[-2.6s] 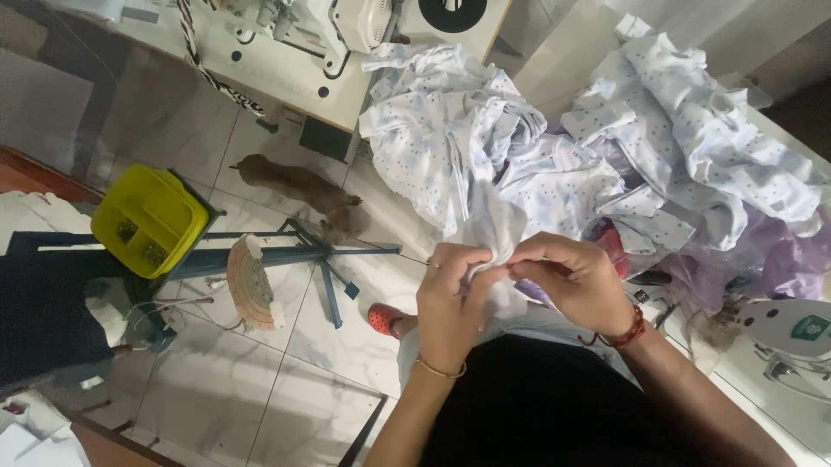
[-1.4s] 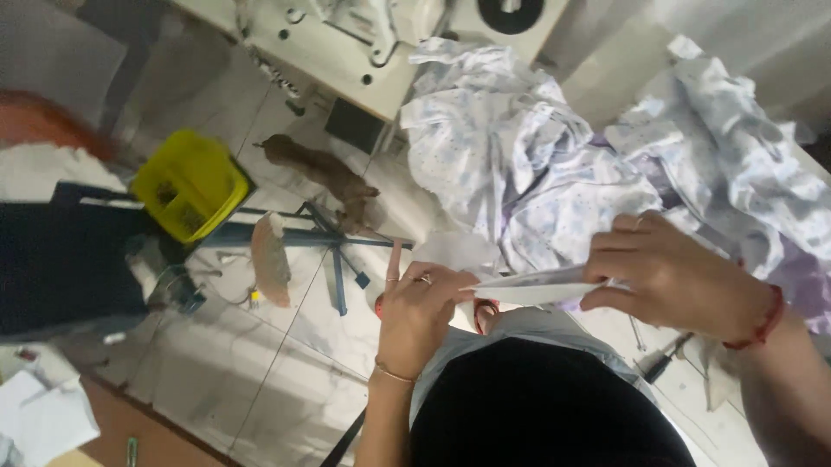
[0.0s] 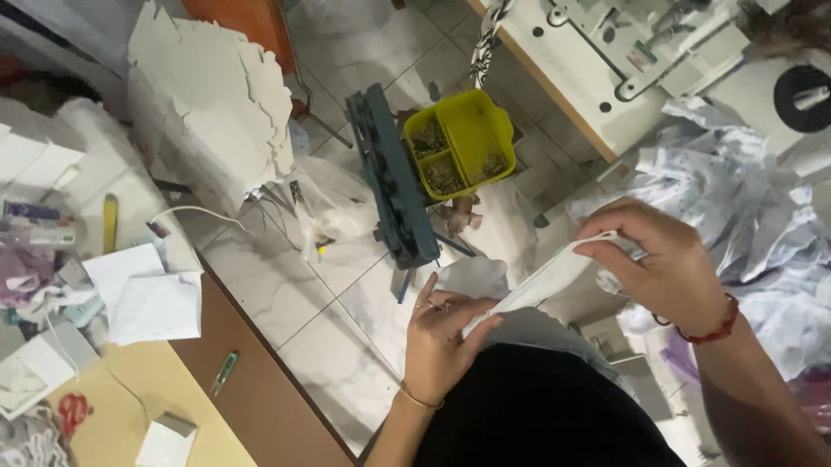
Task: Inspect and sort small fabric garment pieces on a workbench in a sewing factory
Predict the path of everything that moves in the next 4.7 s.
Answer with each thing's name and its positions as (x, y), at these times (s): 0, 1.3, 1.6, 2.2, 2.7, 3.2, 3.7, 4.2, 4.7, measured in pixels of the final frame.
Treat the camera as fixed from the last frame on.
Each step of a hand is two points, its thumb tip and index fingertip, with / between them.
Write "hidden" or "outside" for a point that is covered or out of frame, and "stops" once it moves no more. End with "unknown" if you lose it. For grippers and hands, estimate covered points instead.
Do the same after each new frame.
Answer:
small white patterned garment: (513, 292) (482, 283) (474, 289) (456, 301) (453, 304) (450, 308) (454, 302) (452, 309) (441, 307)
left hand: (499, 318)/(495, 306) (482, 278)/(483, 276) (473, 292)/(474, 292) (458, 304)/(459, 304) (453, 307)/(456, 306) (451, 314)/(454, 310) (457, 312)/(459, 312) (453, 314)/(454, 312) (445, 312)/(446, 310)
right hand: (579, 249)/(579, 237) (503, 266)/(499, 262) (458, 147)/(466, 157) (431, 131)/(429, 131) (434, 156)/(432, 159) (416, 272)/(416, 249) (489, 154)/(493, 164) (487, 156)/(494, 164) (436, 243)/(446, 237)

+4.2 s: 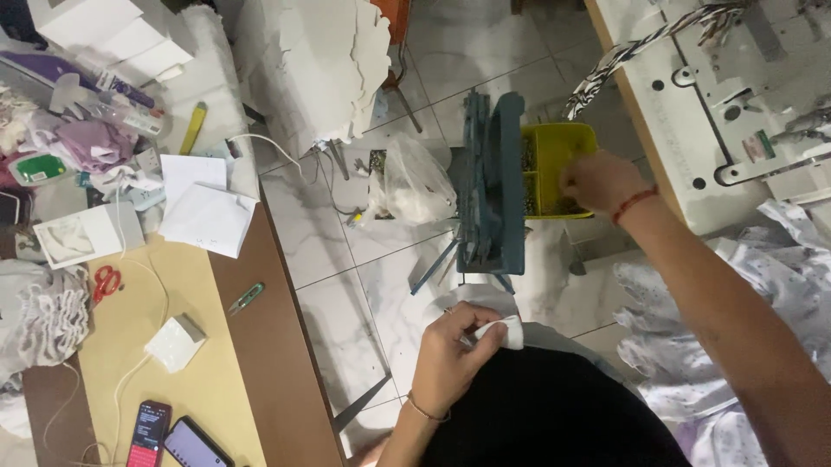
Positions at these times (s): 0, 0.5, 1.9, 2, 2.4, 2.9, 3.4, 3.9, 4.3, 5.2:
small white patterned garment: (499, 322) (487, 316) (494, 322) (495, 324) (497, 329) (503, 334) (488, 319) (471, 291) (472, 288) (474, 272)
left hand: (499, 327)/(499, 325) (489, 322)/(491, 320) (493, 315)/(492, 311) (496, 317)/(493, 311) (508, 326)/(495, 319) (511, 332)/(491, 327) (491, 316)/(486, 318) (459, 267)/(458, 270) (460, 264)/(457, 265) (453, 265)/(453, 266)
right hand: (571, 188)/(574, 198) (492, 253)/(503, 250) (509, 300)/(497, 300) (505, 308)/(497, 299) (508, 312)/(510, 311) (510, 320)/(504, 326) (504, 305)/(495, 303) (493, 257)/(492, 253) (500, 258)/(501, 253) (502, 274)/(515, 261)

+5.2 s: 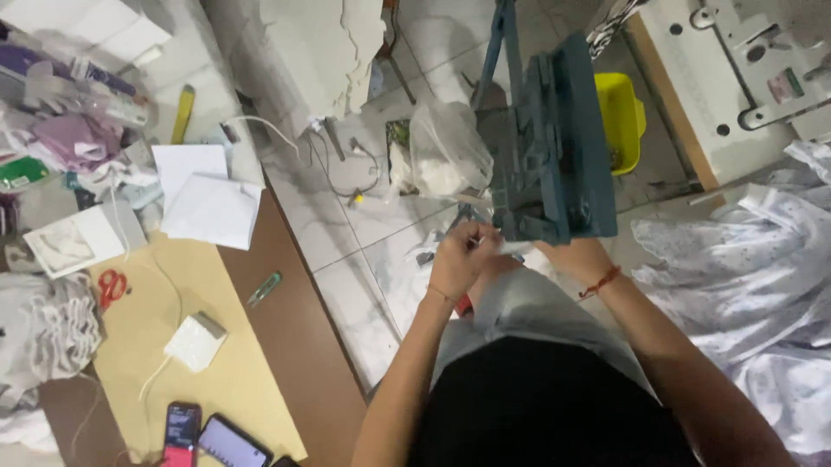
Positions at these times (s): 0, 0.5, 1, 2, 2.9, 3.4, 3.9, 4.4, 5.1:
small white patterned garment: (512, 248) (518, 255) (536, 267) (545, 270) (539, 266) (543, 269) (501, 274) (477, 252) (504, 267)
left hand: (494, 241)/(492, 242) (515, 271)/(505, 255) (549, 265)/(542, 262) (544, 272)/(539, 269) (543, 271)/(541, 268) (546, 276)/(543, 276) (505, 274)/(501, 270) (502, 264)/(503, 262) (503, 256)/(508, 251)
right hand: (539, 247)/(550, 232) (539, 258)/(555, 254) (553, 257)/(562, 263) (564, 111)/(568, 110) (583, 155)/(601, 153) (591, 154)/(598, 152) (540, 201)/(537, 200) (531, 216)/(529, 220) (529, 257)/(521, 246)

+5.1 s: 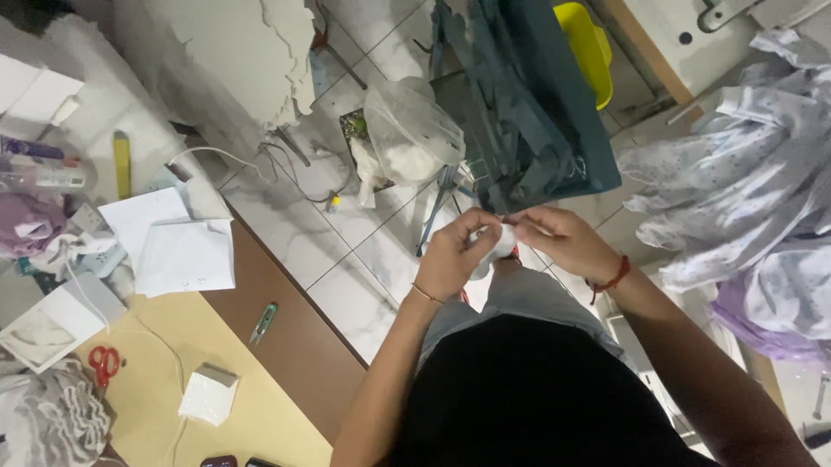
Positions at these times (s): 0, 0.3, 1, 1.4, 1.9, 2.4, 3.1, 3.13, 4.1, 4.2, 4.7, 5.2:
small white patterned garment: (497, 245) (490, 239) (494, 224) (499, 226) (494, 225) (581, 250) (565, 251) (561, 251) (527, 271) (509, 273) (457, 283) (457, 270)
left hand: (494, 235)/(498, 228) (491, 215)/(489, 218) (487, 207)/(483, 209) (486, 213)/(482, 214) (494, 242)/(484, 222) (483, 264)/(478, 263) (575, 272)/(561, 273) (576, 267)/(572, 268) (523, 314)/(500, 280) (496, 312)/(475, 291) (457, 285)/(443, 264) (468, 265)/(446, 251)
right hand: (521, 228)/(509, 217) (515, 211)/(518, 201) (520, 202)/(533, 222) (518, 216)/(541, 245) (524, 214)/(527, 209) (726, 157)/(717, 171) (586, 233)/(574, 201) (587, 254)/(574, 204) (562, 126)/(565, 121) (543, 119)/(544, 114) (545, 127)/(538, 118) (507, 221)/(501, 194)

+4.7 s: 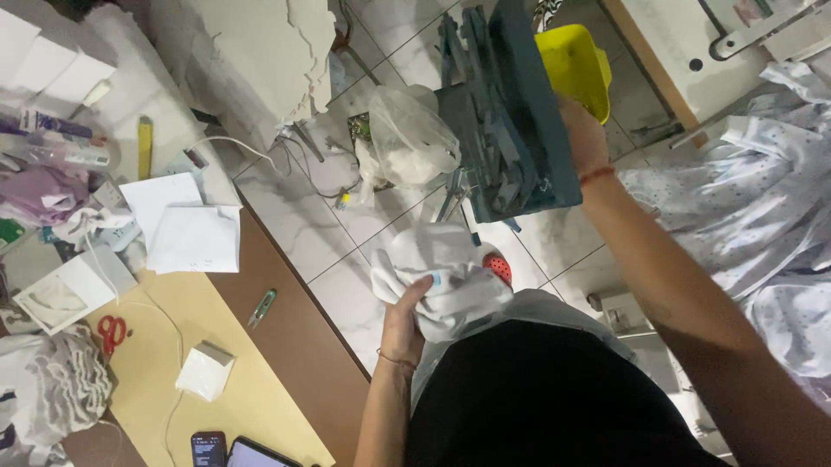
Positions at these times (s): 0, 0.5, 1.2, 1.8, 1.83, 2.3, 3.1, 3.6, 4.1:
small white patterned garment: (439, 282) (439, 269) stops
left hand: (436, 283)/(429, 263) (448, 265)/(432, 250) (448, 269)/(432, 252) (450, 271)/(434, 256) (450, 270)/(434, 256) (445, 273)/(442, 258) (441, 274)/(437, 256) (450, 267)/(433, 248) (452, 268)/(435, 253)
right hand: (543, 140)/(537, 130) (492, 227)/(489, 201) (554, 129)/(560, 120) (557, 113)/(569, 114) (557, 114)/(569, 113) (555, 114)/(560, 114) (570, 116)/(564, 113) (524, 176)/(514, 172) (517, 197)/(514, 199)

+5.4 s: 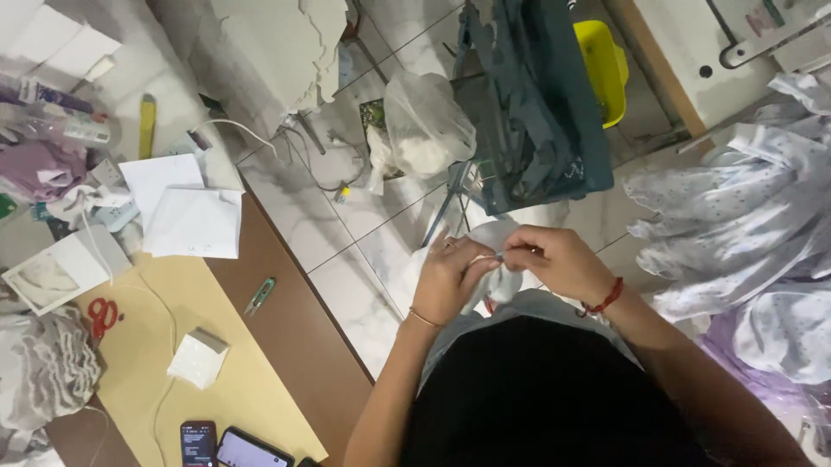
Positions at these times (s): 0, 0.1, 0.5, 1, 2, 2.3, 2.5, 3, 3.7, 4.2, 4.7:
small white patterned garment: (491, 272) (492, 270) (491, 263) (489, 259) (484, 238) (478, 234) (473, 232) (463, 224) (470, 233) (453, 267) (433, 300)
left hand: (500, 261)/(494, 261) (502, 260)/(499, 258) (508, 252)/(505, 248) (504, 243)/(498, 234) (492, 205)/(487, 209) (489, 204)/(483, 209) (486, 202)/(480, 209) (488, 205)/(482, 212) (489, 207)/(480, 212) (397, 272)/(406, 277) (333, 344)/(335, 353)
right hand: (509, 250)/(504, 251) (521, 248)/(517, 249) (516, 245)/(513, 241) (513, 237)/(509, 231) (513, 185)/(513, 186) (515, 179)/(514, 178) (516, 173)/(515, 171) (543, 204)/(542, 199) (548, 178)/(547, 169) (523, 230)/(516, 237) (480, 275)/(488, 275)

